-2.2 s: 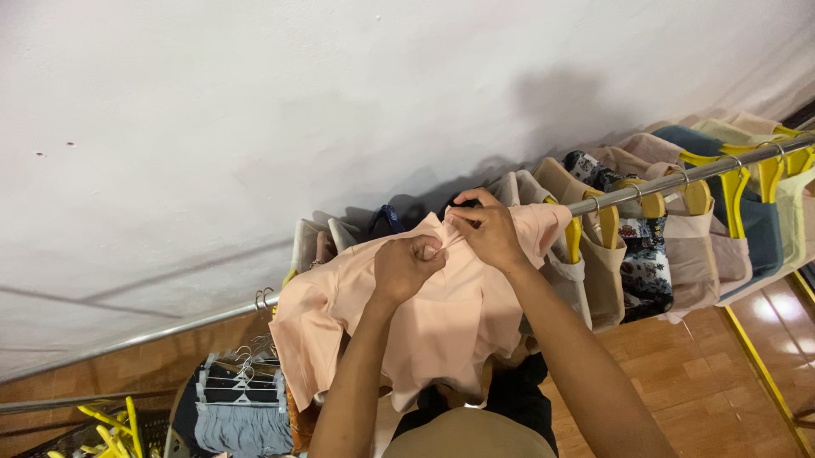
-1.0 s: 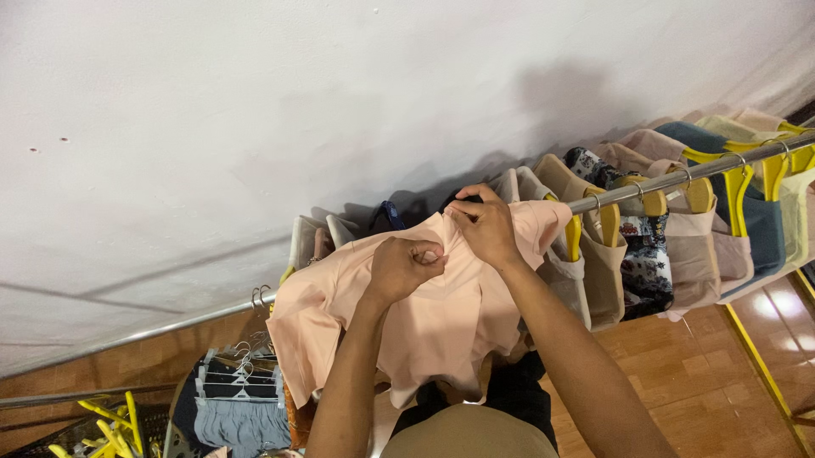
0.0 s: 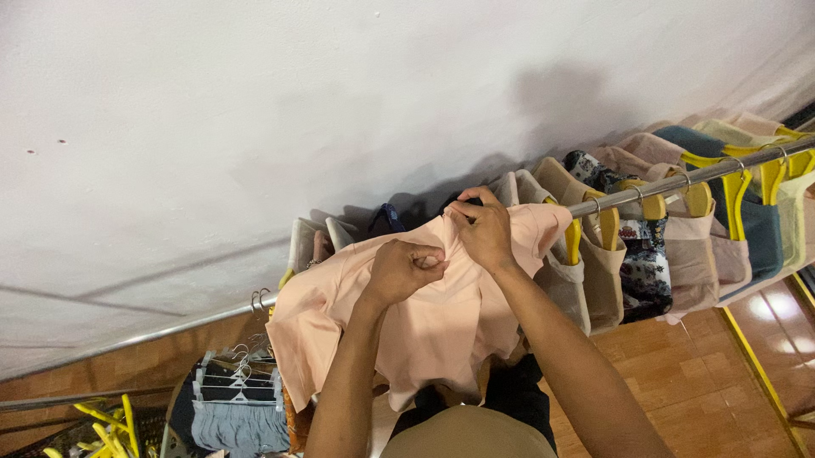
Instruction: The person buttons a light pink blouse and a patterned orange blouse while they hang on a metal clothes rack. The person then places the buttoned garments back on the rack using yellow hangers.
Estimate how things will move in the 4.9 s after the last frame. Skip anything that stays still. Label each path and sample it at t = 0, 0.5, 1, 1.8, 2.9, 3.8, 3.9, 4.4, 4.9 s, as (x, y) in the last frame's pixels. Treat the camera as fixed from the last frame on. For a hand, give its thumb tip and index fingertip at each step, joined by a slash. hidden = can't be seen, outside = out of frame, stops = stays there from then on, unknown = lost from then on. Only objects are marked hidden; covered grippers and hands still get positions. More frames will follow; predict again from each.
light pink blouse: (433, 316) (430, 316) (430, 315) (434, 344) outside outside outside outside (420, 381)
yellow wooden hanger: hidden hidden hidden (482, 226) outside outside outside (429, 382) (392, 311)
left hand: (444, 266)/(437, 266) (447, 264)/(440, 258) (445, 263)/(439, 258) (417, 284)/(382, 275) outside (331, 404)/(328, 400) (329, 403)/(326, 400) (336, 419)/(332, 418) (337, 421)/(333, 417)
right hand: (449, 209)/(450, 205) (455, 204)/(461, 192) (459, 224)/(478, 211) (531, 260)/(544, 244) outside outside outside (439, 389)/(451, 372) (392, 305)/(402, 305)

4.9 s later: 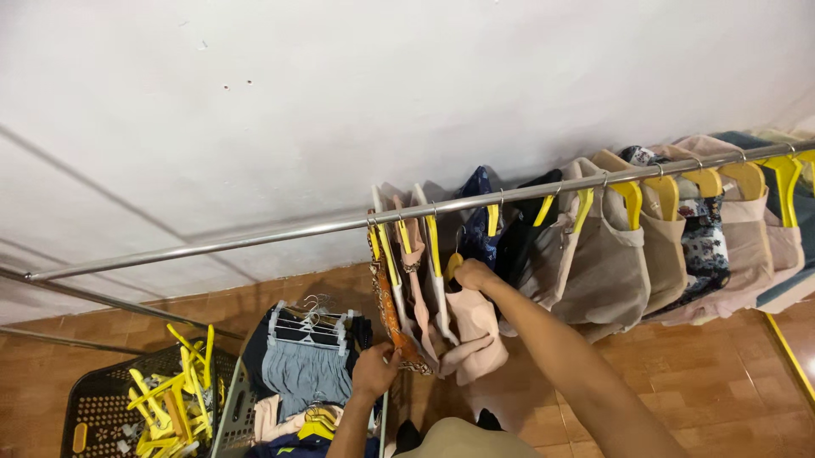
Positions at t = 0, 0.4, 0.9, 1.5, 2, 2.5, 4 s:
light pink blouse: (475, 331) (459, 315) (463, 302) (454, 279) stops
yellow wooden hanger: (455, 266) (470, 247) (466, 215) (453, 219) stops
left hand: (401, 351)/(395, 351) (402, 348)/(397, 349) (405, 346)/(400, 348) (406, 353)/(401, 353) (416, 373)/(401, 369) (437, 403)/(430, 397) outside
right hand: (453, 265)/(460, 270) (461, 270)/(476, 254) (458, 240)/(472, 218) (457, 278)/(478, 254) (453, 351)/(467, 344) (460, 400)/(480, 399) (356, 453)/(360, 452)

